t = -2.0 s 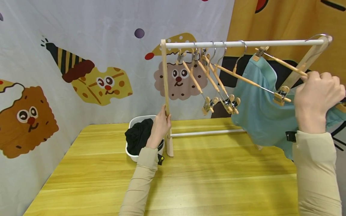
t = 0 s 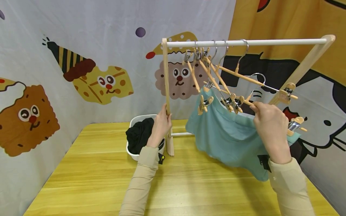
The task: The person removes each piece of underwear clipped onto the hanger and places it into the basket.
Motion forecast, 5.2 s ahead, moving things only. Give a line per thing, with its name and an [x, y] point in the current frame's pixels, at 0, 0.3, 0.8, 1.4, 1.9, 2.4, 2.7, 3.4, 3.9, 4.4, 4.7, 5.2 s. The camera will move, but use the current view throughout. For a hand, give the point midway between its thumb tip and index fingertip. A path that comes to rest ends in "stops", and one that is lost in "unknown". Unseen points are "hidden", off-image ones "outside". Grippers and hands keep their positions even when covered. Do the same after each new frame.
teal underwear: [232, 139] [230, 139] [224, 146] [222, 147] [221, 149] [221, 148] [221, 148] [221, 149] [220, 149] [235, 161] stops
wooden clip hanger: [248, 103] [242, 106] [234, 113] [225, 117] [225, 118] [224, 119] [224, 119] [223, 119] [223, 119] [222, 119] [222, 119] [218, 121]
left hand: [171, 109] [170, 108] [173, 102] [189, 107] [190, 110] [189, 110] [188, 110] [188, 110] [188, 110] [187, 110] [187, 107] [203, 118]
right hand: [256, 106] [248, 108] [241, 116] [235, 119] [233, 120] [232, 120] [232, 119] [232, 120] [231, 120] [230, 121] [230, 121] [226, 122]

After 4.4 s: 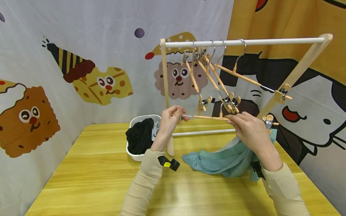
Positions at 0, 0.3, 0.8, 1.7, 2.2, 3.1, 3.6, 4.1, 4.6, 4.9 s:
teal underwear: [234, 161] [235, 162] [234, 161] [237, 160] [237, 160] [237, 159] [229, 173] stops
wooden clip hanger: [221, 119] [221, 119] [217, 121] [209, 122] [208, 122] [208, 122] [209, 122] [210, 123] [213, 124] [218, 122]
left hand: [186, 110] [186, 107] [202, 118] [199, 122] [199, 121] [199, 121] [200, 121] [201, 123] [205, 124] [213, 125]
right hand: [229, 120] [229, 121] [225, 122] [250, 114] [253, 115] [254, 113] [254, 113] [240, 113] [224, 125] [228, 124]

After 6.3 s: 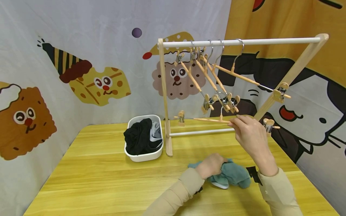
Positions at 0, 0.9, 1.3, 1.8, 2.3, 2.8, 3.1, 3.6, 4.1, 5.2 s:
teal underwear: [230, 174] [194, 151] [162, 130] [146, 118] [150, 124] [139, 130] stops
wooden clip hanger: [221, 121] [224, 121] [226, 120] [227, 120] [229, 120] [231, 119] [234, 118] [246, 112] [271, 91] [266, 71]
left hand: [226, 167] [190, 144] [155, 125] [137, 113] [141, 119] [153, 113] [165, 110] [167, 108] stops
right hand: [232, 123] [235, 122] [236, 122] [237, 122] [239, 121] [243, 121] [245, 121] [259, 114] [295, 96] [280, 69]

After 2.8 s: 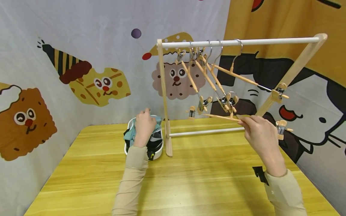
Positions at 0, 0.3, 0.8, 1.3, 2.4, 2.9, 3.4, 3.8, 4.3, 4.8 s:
wooden clip hanger: [231, 119] [234, 118] [246, 112] [270, 91] [265, 71] [260, 72] [263, 72] stops
left hand: [152, 113] [165, 110] [167, 109] [167, 109] [167, 109] [167, 109] [167, 109] [167, 109] [168, 109] [161, 126]
right hand: [242, 121] [245, 121] [258, 114] [294, 96] [278, 68] [271, 72] [242, 100] [202, 123] [168, 145] [163, 149]

